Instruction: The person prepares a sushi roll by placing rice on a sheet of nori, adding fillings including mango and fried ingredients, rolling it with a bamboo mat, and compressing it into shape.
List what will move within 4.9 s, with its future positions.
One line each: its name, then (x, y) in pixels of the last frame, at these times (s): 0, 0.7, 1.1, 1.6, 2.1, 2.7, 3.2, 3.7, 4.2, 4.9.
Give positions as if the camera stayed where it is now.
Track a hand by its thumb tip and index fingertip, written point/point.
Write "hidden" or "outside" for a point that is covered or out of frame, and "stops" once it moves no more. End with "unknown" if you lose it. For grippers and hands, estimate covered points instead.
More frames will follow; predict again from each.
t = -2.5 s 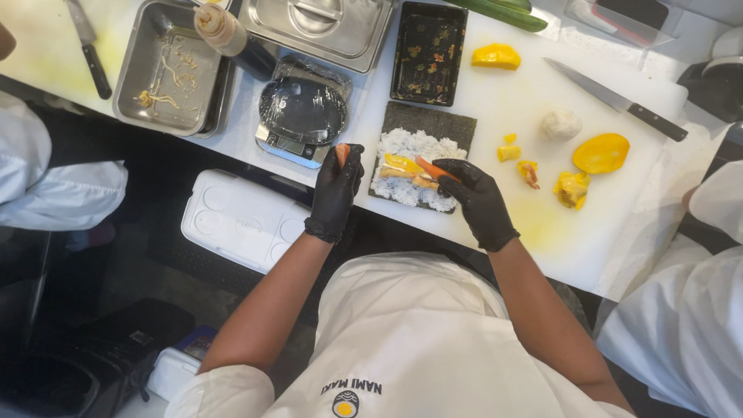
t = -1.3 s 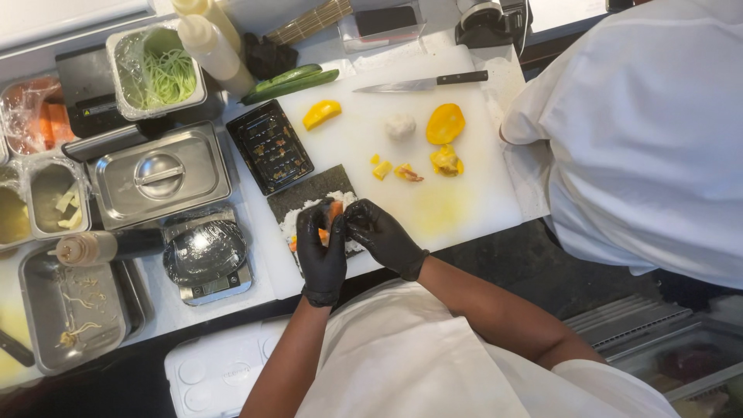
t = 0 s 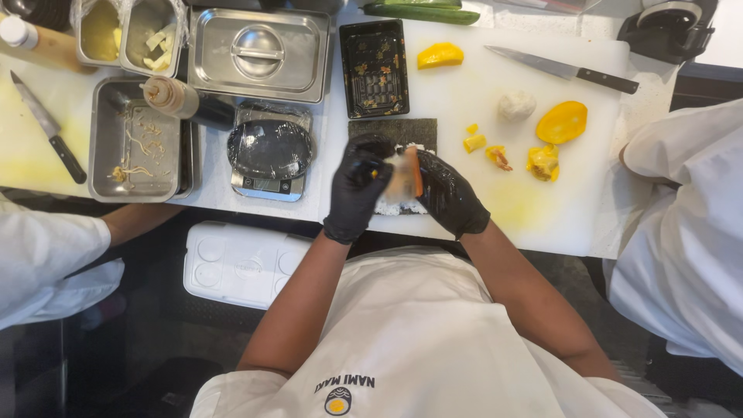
orange crab stick: (414, 171) (407, 185) (415, 178) stops
black plastic tray: (374, 69) (374, 69) (368, 57) (378, 8) (374, 24) stops
left hand: (397, 174)/(393, 170) (366, 176)/(363, 161) (352, 150)/(341, 155) (347, 143)/(341, 149) (362, 143)/(345, 149) (329, 121)/(329, 122) (352, 102)/(330, 118) (350, 103)/(328, 121) (346, 104)/(326, 122) (347, 109)/(326, 125)
right hand: (422, 174)/(407, 157) (404, 176)/(401, 161) (373, 109)/(375, 97) (418, 7)/outside (359, 135)/(367, 127) (355, 114)/(365, 101) (358, 139)/(380, 122) (372, 117)/(386, 108) (372, 138)/(391, 121) (409, 119)/(422, 114)

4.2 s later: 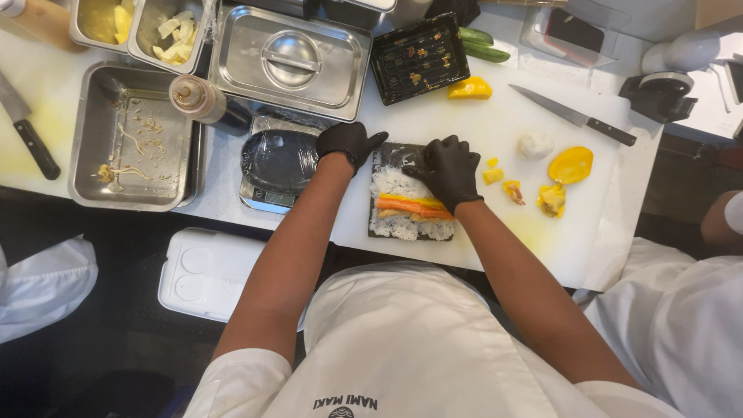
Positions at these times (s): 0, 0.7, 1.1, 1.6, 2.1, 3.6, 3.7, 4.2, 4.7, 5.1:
clear plastic wrapper: hidden hidden hidden hidden hidden (431, 181) (491, 157) (536, 132) stops
left hand: (386, 136)/(359, 148) (386, 141)/(359, 151) (382, 135)/(360, 152) (377, 135)/(361, 152) (376, 136)/(360, 151) (401, 144)/(424, 151) (395, 143)/(410, 146) (394, 247)/(388, 235) (402, 235)/(405, 225) (400, 234)/(408, 223)
right hand: (407, 173)/(428, 159) (442, 158)/(454, 155) (433, 174)/(452, 164) (435, 157)/(458, 159) (440, 181)/(461, 176) (454, 192)/(447, 180) (493, 158)/(487, 152) (445, 246)/(443, 240) (423, 250)/(424, 235) (427, 242)/(430, 227)

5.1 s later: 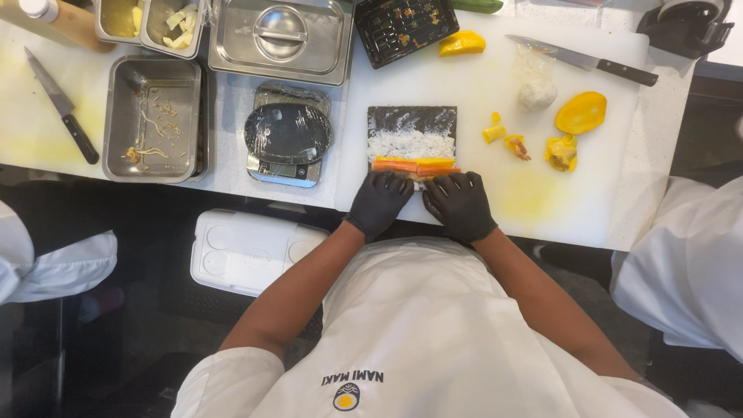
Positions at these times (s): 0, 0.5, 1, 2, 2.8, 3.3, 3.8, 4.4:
nori sushi roll with rice and fillings: (412, 149) (411, 141) (410, 141) (410, 141) (413, 134) (414, 131) (418, 132) (416, 141)
left hand: (401, 192)/(408, 181) (406, 166)/(408, 158) (425, 198)/(419, 156) (412, 172)/(403, 138) (427, 181)/(414, 131) (430, 182)/(407, 133) stops
right hand: (429, 198)/(430, 182) (427, 172)/(425, 157) (431, 158)/(427, 151) (436, 165)/(429, 148) (438, 156)/(431, 144) (412, 165)/(417, 132) (414, 163)/(422, 132) (411, 161)/(438, 131)

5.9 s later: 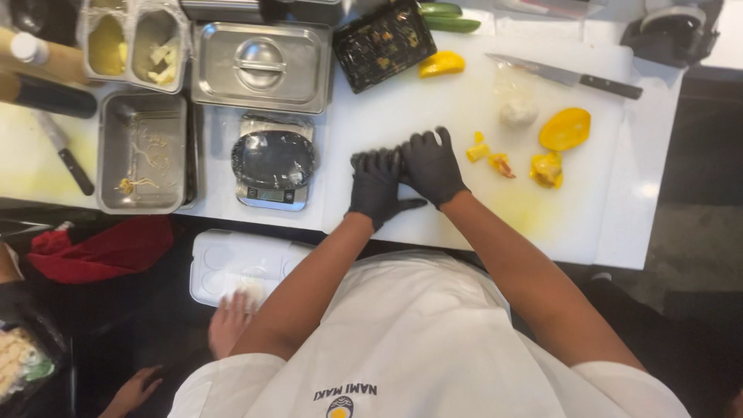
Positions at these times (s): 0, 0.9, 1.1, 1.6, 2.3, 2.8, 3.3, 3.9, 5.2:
nori sushi roll with rice and fillings: (402, 163) (404, 172) (405, 160) (385, 160) stops
bamboo rolling mat: outside outside outside outside (408, 149) (405, 162) (412, 173) (399, 101) (395, 158)
left hand: (424, 209)/(393, 151) (419, 198)/(388, 153) (414, 189)/(387, 151) (376, 192)/(347, 156) (407, 157)/(392, 118) (407, 177)/(404, 151) (412, 187)/(410, 153) (342, 137)/(325, 111) (375, 167)/(378, 167)
right hand: (396, 176)/(409, 154) (399, 189)/(409, 154) (430, 97)/(432, 62) outside (439, 165)/(431, 140) (441, 167)/(442, 144) (426, 190)/(429, 168) (458, 92)/(464, 86) (414, 169)/(414, 153)

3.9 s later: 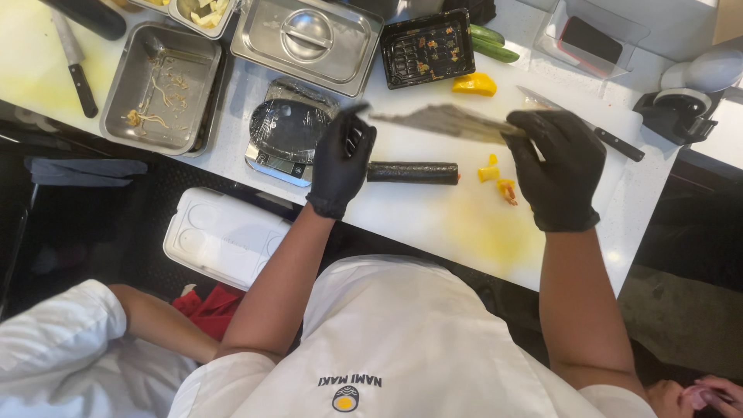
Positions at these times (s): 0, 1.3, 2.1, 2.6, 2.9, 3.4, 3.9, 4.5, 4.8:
nori sushi roll with rice and fillings: (412, 173) (412, 173) (412, 173) (431, 188) hidden hidden hidden (390, 180) (390, 180)
bamboo rolling mat: (447, 122) (413, 173) (425, 147) (413, 176) (420, 174) (421, 177) (412, 183) (413, 178) (404, 166)
left hand: (376, 139)/(367, 110) (392, 176)/(394, 177) (371, 136)/(362, 130) (450, 205)/(441, 173) (460, 198)/(457, 178) (459, 196)/(458, 180) (364, 199)/(342, 167) (353, 199)/(345, 182) (358, 185)/(344, 169)
right hand: (507, 130)/(515, 126) (428, 189)/(433, 174) (492, 163)/(488, 166) (461, 216)/(492, 195) (467, 205)/(486, 181) (462, 208)/(488, 180) (450, 220)/(470, 202) (461, 198)/(479, 183) (375, 186)/(384, 156)

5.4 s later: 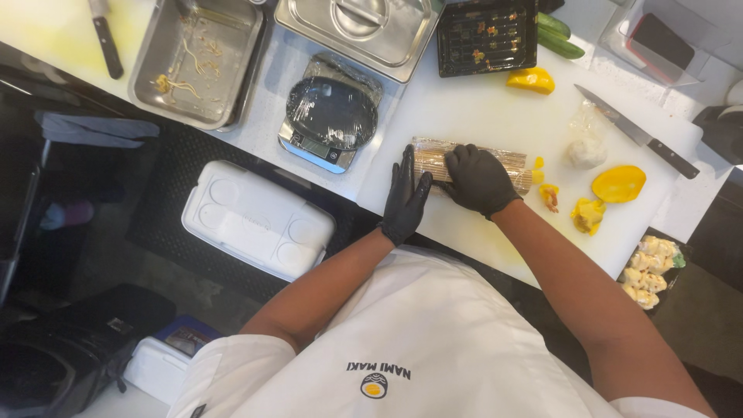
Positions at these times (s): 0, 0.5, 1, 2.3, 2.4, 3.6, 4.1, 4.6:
bamboo rolling mat: (469, 170) (479, 176) (512, 139) (527, 102) stops
mango scraps: (564, 202) (564, 202) (564, 202) (532, 195) (535, 194) (519, 215) hidden hidden
left hand: (427, 173)/(408, 145) (440, 192)/(422, 163) (454, 221)/(418, 218) (501, 280)/(506, 267) (500, 287)/(495, 288) (522, 261)/(535, 273) (516, 254)/(527, 259) (465, 242)/(483, 245)
right hand: (437, 186)/(452, 160) (516, 205)/(552, 189) (627, 164)/(612, 142) (553, 197)/(581, 179) (556, 200)/(572, 182) (570, 229)/(575, 223) (530, 279)/(537, 269) (475, 282)/(477, 270)

